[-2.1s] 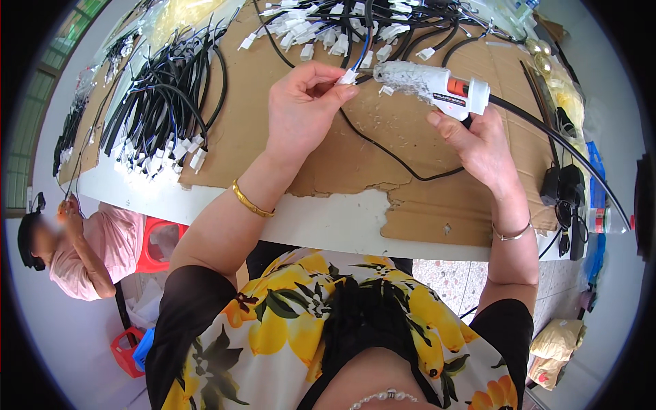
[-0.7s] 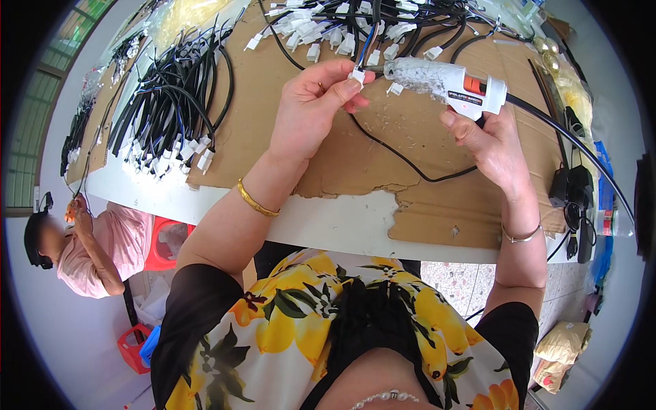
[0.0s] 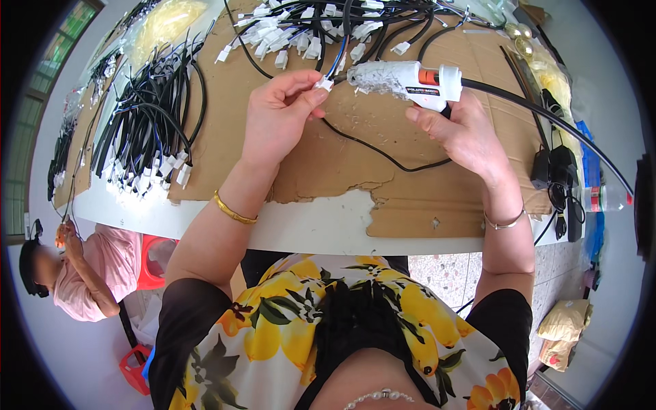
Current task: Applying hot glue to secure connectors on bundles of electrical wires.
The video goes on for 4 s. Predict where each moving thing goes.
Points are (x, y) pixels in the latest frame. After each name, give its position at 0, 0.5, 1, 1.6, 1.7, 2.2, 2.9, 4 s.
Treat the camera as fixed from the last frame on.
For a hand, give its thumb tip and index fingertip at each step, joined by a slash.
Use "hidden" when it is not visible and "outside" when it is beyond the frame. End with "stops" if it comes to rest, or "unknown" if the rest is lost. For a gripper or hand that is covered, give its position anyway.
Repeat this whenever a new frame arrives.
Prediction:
white hot glue gun: (410, 82) (414, 77) (412, 74) (406, 82) (398, 86) (402, 83) (401, 84) (386, 84)
long black glue stick: (559, 121) (560, 117) (558, 115) (555, 114) (549, 122) (550, 117) stops
left hand: (322, 90)/(321, 79) (327, 95)/(313, 79) (325, 89)/(315, 77) (330, 96)/(321, 83) (335, 107)/(325, 95) (336, 102)/(322, 87) (335, 103)/(317, 94) (338, 103)/(318, 96)
right hand: (414, 114)/(416, 103) (414, 99)/(412, 99) (413, 97)/(413, 104) (405, 109)/(412, 98) (403, 112)/(409, 93) (405, 108)/(412, 93) (405, 110)/(411, 93) (392, 107)/(411, 104)

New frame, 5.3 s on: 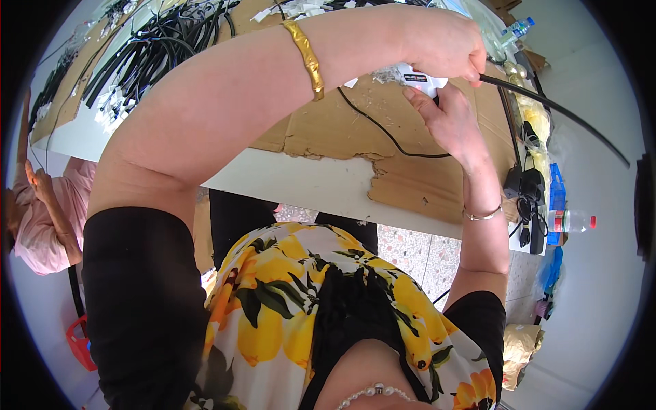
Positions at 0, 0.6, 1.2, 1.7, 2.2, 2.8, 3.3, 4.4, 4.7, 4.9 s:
white hot glue gun: (415, 78) (413, 76) (415, 80) (415, 80) (412, 76) (412, 75) (426, 71) (426, 80) (427, 80) (432, 79)
long black glue stick: (559, 109) (559, 127) (557, 114) (556, 106) (546, 119) (538, 113) (553, 133) (532, 137) (533, 137) (538, 139)
black cable with white connector: hidden hidden hidden hidden (368, 41) (371, 42) (369, 29) (360, 27) stops
left hand: (472, 79)/(463, 74) (462, 76)/(460, 74) (458, 72)/(460, 66) (449, 69)/(449, 62) (360, 57)/(345, 39) (351, 78)/(342, 70) (354, 69)/(342, 58) (352, 67)/(340, 58) (348, 68)/(339, 59) (354, 70)/(341, 60)
right hand: (411, 89)/(424, 98) (409, 90)/(422, 96) (410, 88)/(421, 96) (405, 86)/(419, 96) (412, 95)/(422, 100) (411, 92)/(423, 99) (421, 93)/(421, 95) (420, 99)/(413, 88) (418, 99)/(417, 94) (424, 97)/(423, 93)

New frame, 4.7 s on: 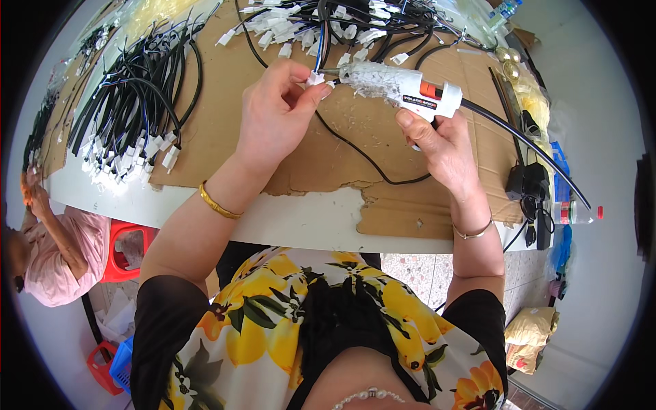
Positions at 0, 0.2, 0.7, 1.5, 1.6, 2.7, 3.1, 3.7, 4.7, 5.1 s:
white hot glue gun: (408, 90) (412, 91) (414, 90) (408, 97) (408, 97) (397, 96) (430, 74) (422, 41) (389, 27) (396, 37)
long black glue stick: (535, 148) (540, 152) (539, 150) (541, 158) (541, 158) (531, 155) (521, 161) (497, 136) (462, 104) (444, 84)
black cable with white connector: (324, 39) (325, 37) (340, 41) (336, 47) (335, 47) (330, 45) (310, 33) (385, 39) (341, 27) (347, 35)
left hand: (319, 87)/(307, 79) (324, 89)/(308, 81) (315, 89)/(318, 79) (321, 95)/(316, 64) (320, 95)/(316, 65) (317, 96)/(310, 67) (331, 92)/(328, 76) (405, 117)/(409, 89) (371, 99)/(377, 73) (367, 110)/(376, 83)
right hand: (399, 116)/(399, 108) (404, 115)/(404, 106) (406, 116)/(407, 106) (404, 122)/(405, 113) (404, 120)/(405, 112) (393, 121)/(391, 109) (418, 94)/(404, 78) (417, 61)/(394, 49) (446, 94)/(463, 84) (452, 92)/(458, 88)

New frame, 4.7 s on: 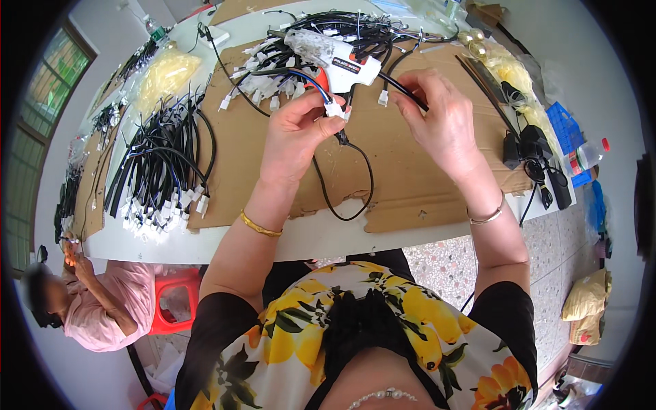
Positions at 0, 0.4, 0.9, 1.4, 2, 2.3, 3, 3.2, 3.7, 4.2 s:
white hot glue gun: (336, 61) (345, 67) (337, 62) (333, 55) (393, 40) (365, 83) (354, 104) stops
long black glue stick: (415, 98) (395, 88) (398, 93) (451, 122) (476, 99) (447, 88) (463, 102) (467, 107) stops
black cable with white connector: (301, 75) (308, 80) (302, 76) (296, 71) (267, 72) (258, 80) (278, 82) stops
left hand: (342, 122)/(341, 100) (343, 132)/(344, 108) (339, 121)/(336, 99) (337, 119)/(339, 97) (297, 108)/(299, 94) (278, 119)/(275, 105) (291, 122)/(294, 107) (290, 122)/(295, 109) (291, 123)/(291, 108) (292, 124)/(287, 111)
right hand: (401, 96)/(409, 81) (402, 93)/(408, 87) (415, 96)/(413, 82) (347, 94)/(336, 91) (401, 51)/(370, 51) (376, 105)/(351, 100) (357, 125)/(346, 119) (356, 127)/(347, 119) (356, 132)/(354, 123) (355, 130)/(357, 126)

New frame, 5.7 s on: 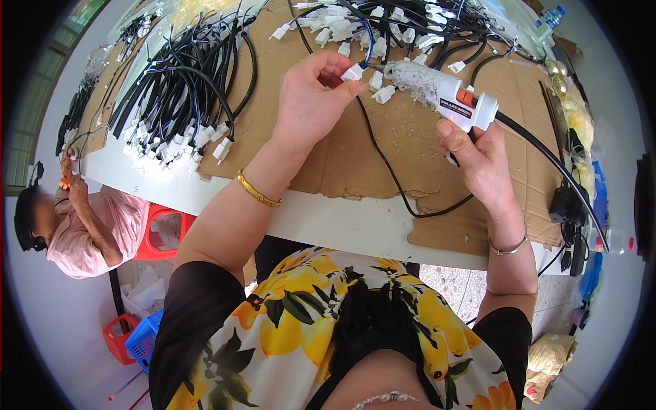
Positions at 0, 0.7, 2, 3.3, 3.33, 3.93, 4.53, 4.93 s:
black cable with white connector: (368, 29) (368, 29) (375, 32) (373, 26) (373, 26) (371, 26) (372, 25) (383, 28)
left hand: (360, 84)/(349, 69) (358, 83)/(344, 70) (359, 84)/(342, 73) (364, 80)/(360, 66) (364, 80)/(359, 65) (358, 76)/(360, 64) (348, 71)/(360, 64) (347, 70)/(358, 65)

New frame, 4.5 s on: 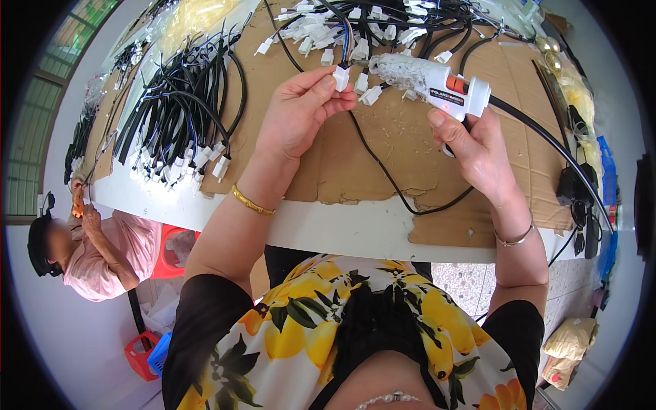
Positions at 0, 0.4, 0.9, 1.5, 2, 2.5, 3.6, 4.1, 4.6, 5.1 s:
long black glue stick: (562, 151) (563, 150) (561, 150) (566, 142) (566, 139) (566, 139) (568, 133) (565, 131) (562, 140) (563, 143)
black cable with white connector: (346, 29) (358, 30) (359, 30) (364, 30) (364, 30) (364, 30) (345, 28) (356, 36) stops
left hand: (329, 78)/(342, 69) (328, 78)/(340, 71) (327, 77)/(339, 71) (324, 76)/(339, 72) (322, 76)/(337, 73) (321, 75)/(338, 76) (323, 79)/(332, 69) (336, 86)/(340, 71) (345, 90)/(339, 76) (342, 89)/(335, 78)

